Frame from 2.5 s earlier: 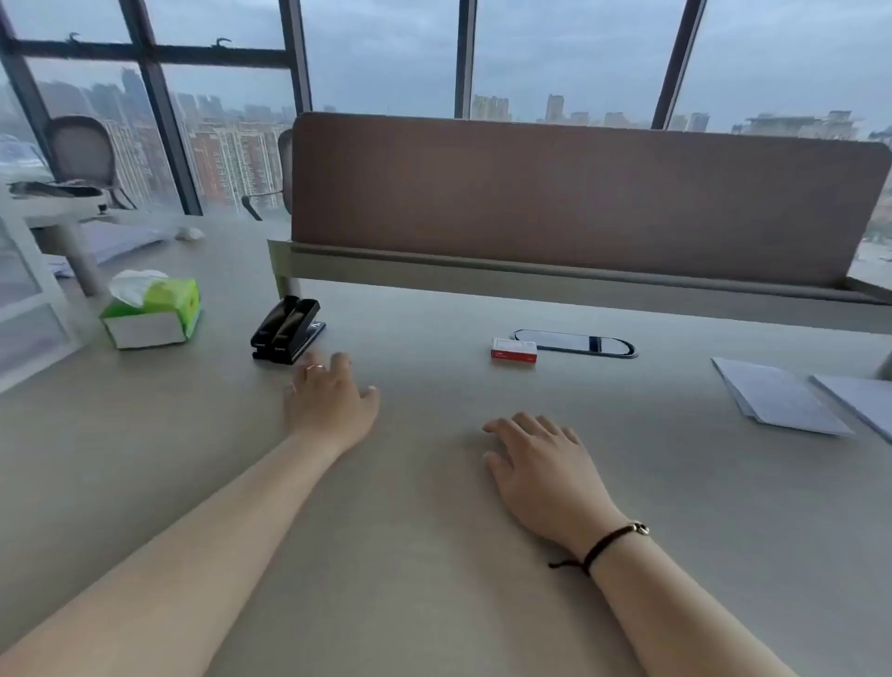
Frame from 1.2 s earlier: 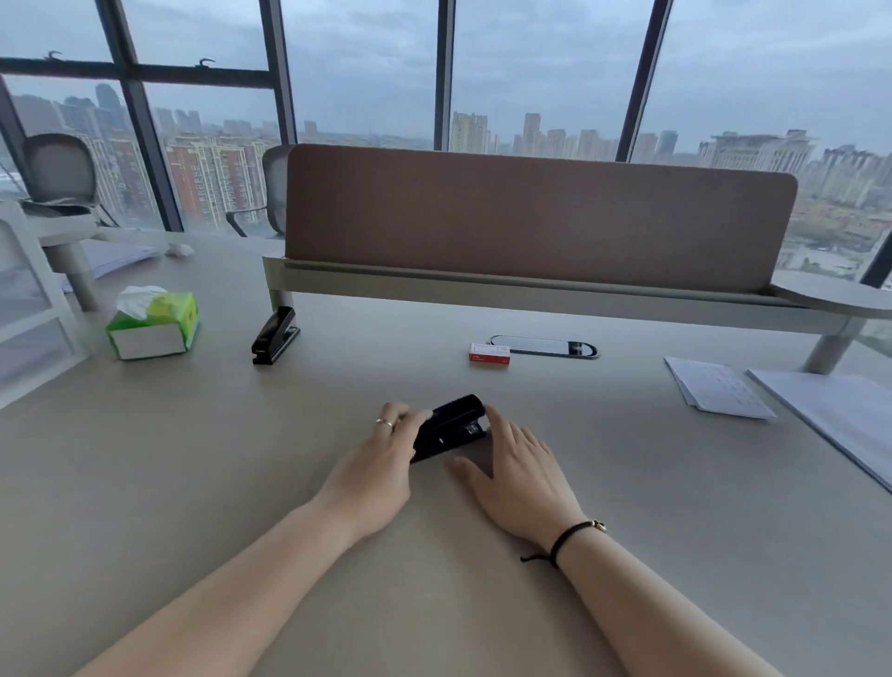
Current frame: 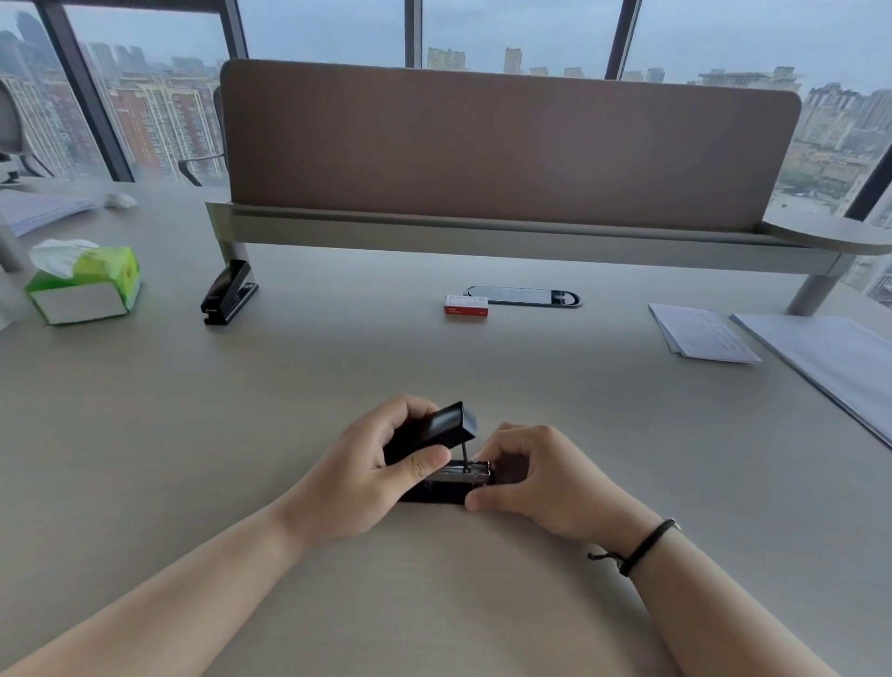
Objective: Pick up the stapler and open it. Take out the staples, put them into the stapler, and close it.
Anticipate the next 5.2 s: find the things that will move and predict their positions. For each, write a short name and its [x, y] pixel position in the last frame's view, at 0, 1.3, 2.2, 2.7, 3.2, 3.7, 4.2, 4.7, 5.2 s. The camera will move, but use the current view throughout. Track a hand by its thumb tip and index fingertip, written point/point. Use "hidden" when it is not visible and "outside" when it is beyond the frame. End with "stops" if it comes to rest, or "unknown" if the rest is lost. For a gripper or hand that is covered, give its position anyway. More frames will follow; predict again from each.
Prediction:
black stapler: [440, 458] [419, 480] [420, 511] stops
red and white staple box: [466, 306] [466, 306] [466, 306] [456, 310] [465, 405] [465, 441] [452, 440] stops
left hand: [446, 451]/[447, 436] [341, 506]/[341, 473] [397, 365]/[390, 375] [395, 363]/[389, 373] [412, 397]/[402, 396] [419, 455]/[422, 424] [422, 459]/[420, 432] [403, 456]/[408, 426] [422, 436]/[407, 433]
right hand: [463, 501]/[478, 480] [513, 511]/[520, 486] [467, 343]/[478, 321] [465, 319]/[468, 305] [470, 417]/[468, 395] [475, 459]/[470, 423] [468, 463]/[463, 425] [478, 465]/[477, 433] [475, 464]/[473, 433]

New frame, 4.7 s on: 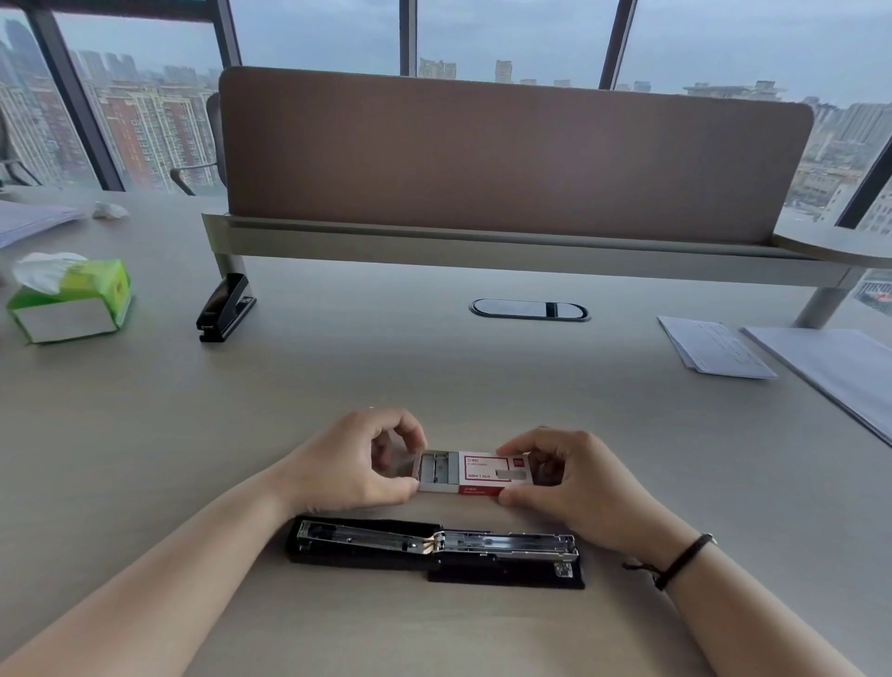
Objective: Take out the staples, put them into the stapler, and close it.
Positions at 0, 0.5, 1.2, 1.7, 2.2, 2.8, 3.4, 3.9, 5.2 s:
black stapler: [435, 551] [435, 551] [435, 551] [435, 551] [435, 551] [435, 551] [435, 551] [435, 551] [468, 560]
small strip of staples: hidden hidden hidden [418, 433] [434, 450] [439, 451] [440, 468] [443, 469] [567, 553]
left hand: [417, 486]/[422, 453] [438, 466]/[421, 461] [434, 475]/[428, 467] [418, 431]/[414, 438] [429, 449]/[426, 450] [438, 459]/[439, 451] [449, 473]/[455, 442] [450, 473]/[449, 442] [439, 579]/[455, 514]
right hand: [498, 495]/[496, 460] [494, 495]/[491, 460] [491, 493]/[490, 457] [492, 493]/[489, 458] [474, 496]/[474, 460] [466, 470]/[463, 438] [442, 482]/[432, 470] [438, 484]/[433, 473] [573, 560]/[564, 557]

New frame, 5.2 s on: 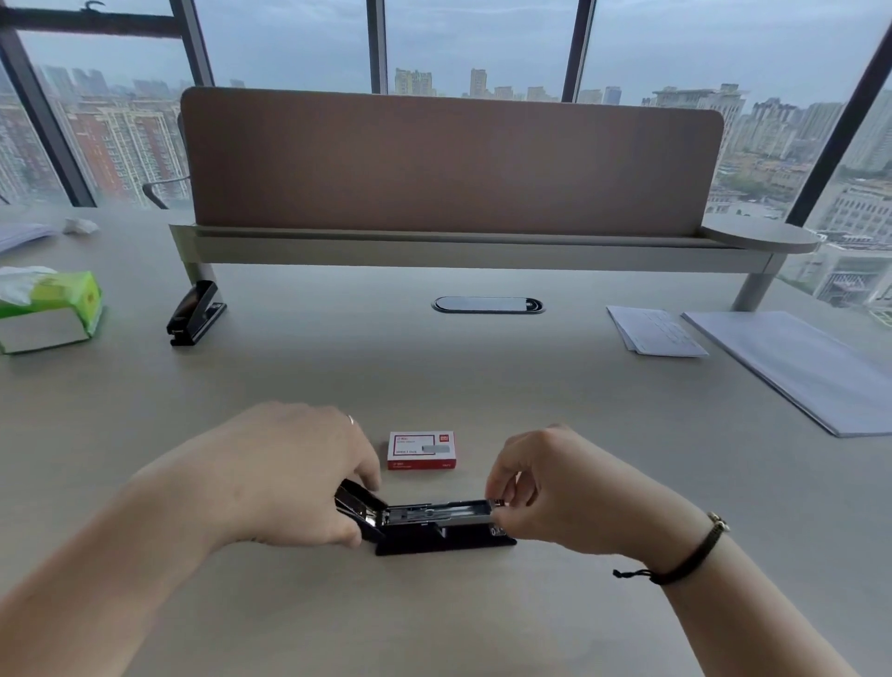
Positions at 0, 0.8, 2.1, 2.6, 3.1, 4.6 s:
left hand: [379, 528]/[398, 477] [403, 493]/[413, 456] stops
right hand: [501, 511]/[495, 509] [498, 506]/[487, 509] [490, 516]/[495, 510] [485, 522]/[492, 517] [486, 524]/[492, 514] [496, 500]/[480, 507]

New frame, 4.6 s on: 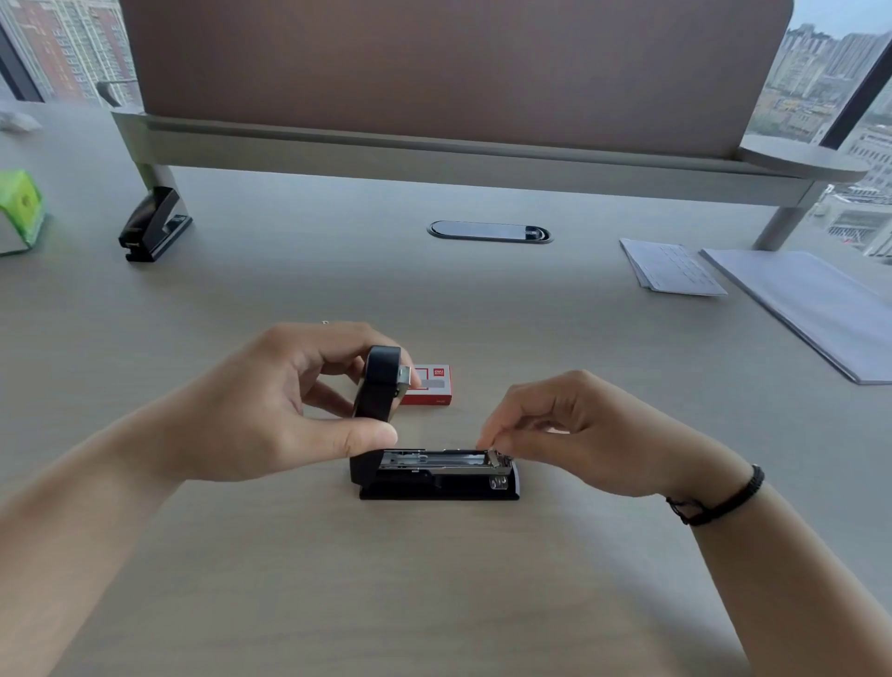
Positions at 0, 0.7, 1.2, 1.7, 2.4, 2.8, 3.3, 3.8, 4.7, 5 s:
black stapler: [413, 459] [409, 465] [410, 464] [409, 465] [411, 463] [413, 460] [415, 462] [390, 459] stops
small strip of staples: [489, 449] [494, 431] [497, 418] [461, 396] hidden hidden hidden hidden hidden hidden
left hand: [391, 434]/[412, 385] [394, 437]/[415, 393] [397, 435]/[414, 391] [401, 441]/[398, 414] [443, 410]/[397, 401] [432, 408]/[396, 397] [436, 409]/[402, 402] [431, 407]/[378, 389] [412, 368]/[392, 387] [413, 366]/[393, 387]
right hand: [497, 440]/[480, 447] [487, 437]/[471, 468] [499, 427]/[504, 427] [469, 408]/[463, 400] [439, 407]/[415, 394] [437, 405]/[420, 397] [432, 423]/[423, 424] [427, 449]/[434, 441] [421, 466]/[416, 447] [426, 469]/[413, 451]

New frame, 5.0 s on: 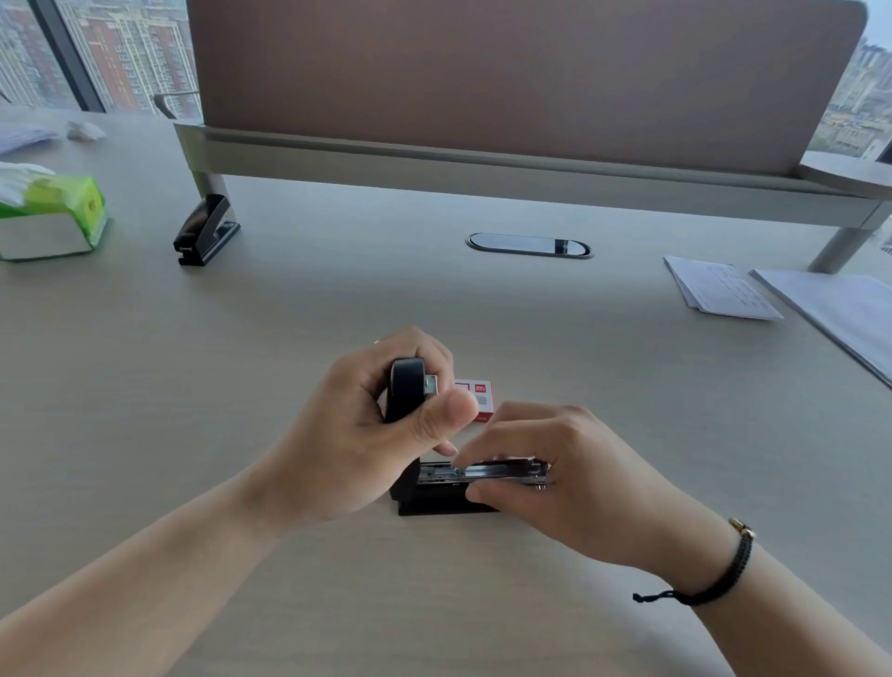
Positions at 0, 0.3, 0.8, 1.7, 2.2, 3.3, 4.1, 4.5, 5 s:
black stapler: [436, 476] [432, 478] [439, 475] [440, 475] [441, 475] [470, 451] [485, 449] [470, 441] [480, 451]
left hand: [475, 388]/[446, 405] [476, 390]/[449, 407] [472, 389]/[440, 406] [472, 387]/[443, 407] [469, 385]/[435, 406] [531, 426]/[515, 417] [558, 467]/[545, 456] [540, 432]/[539, 428] [553, 469]/[548, 442]
right hand: [471, 490]/[458, 470] [469, 488]/[447, 477] [482, 489]/[469, 482] [499, 489]/[488, 483] [504, 491]/[485, 478] [540, 485]/[540, 486] [539, 493]/[556, 441] stops

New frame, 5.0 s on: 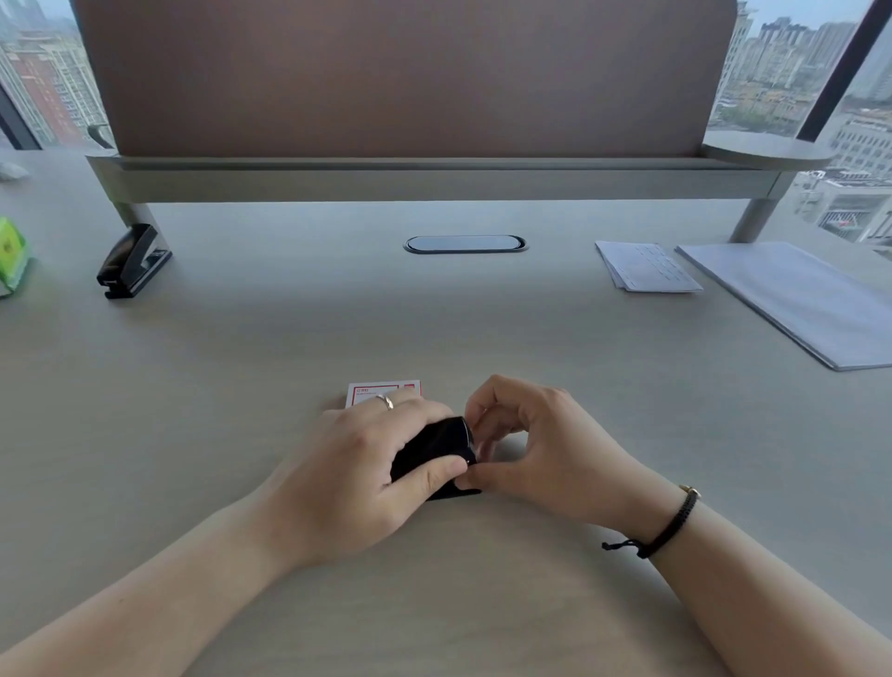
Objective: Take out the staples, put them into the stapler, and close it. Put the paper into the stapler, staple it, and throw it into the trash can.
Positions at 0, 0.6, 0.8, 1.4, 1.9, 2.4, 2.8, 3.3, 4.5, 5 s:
black stapler: [435, 449] [446, 454] [453, 453] [446, 450] [405, 472] [405, 472] [405, 472] [405, 472] [406, 470] [389, 473]
small stapled paper sheet: [648, 267] [648, 267] [648, 267] [648, 267] [648, 267] [645, 256] [646, 250] [532, 331] [550, 482] [530, 515]
left hand: [461, 457]/[462, 431] [473, 478]/[467, 435] [467, 479]/[462, 439] [467, 477]/[460, 432] [600, 286]/[588, 288] [608, 262]/[606, 277] [609, 250]/[606, 270] [516, 305]/[540, 327] [479, 384]/[453, 424] [494, 399]/[453, 433]
right hand: [460, 478]/[472, 431] [466, 474]/[469, 423] [466, 498]/[462, 432] [515, 423]/[515, 397] [626, 289]/[659, 272] [663, 273]/[657, 288] [666, 276]/[665, 272] [553, 384]/[557, 312] [556, 428]/[542, 423] [533, 454]/[532, 429]

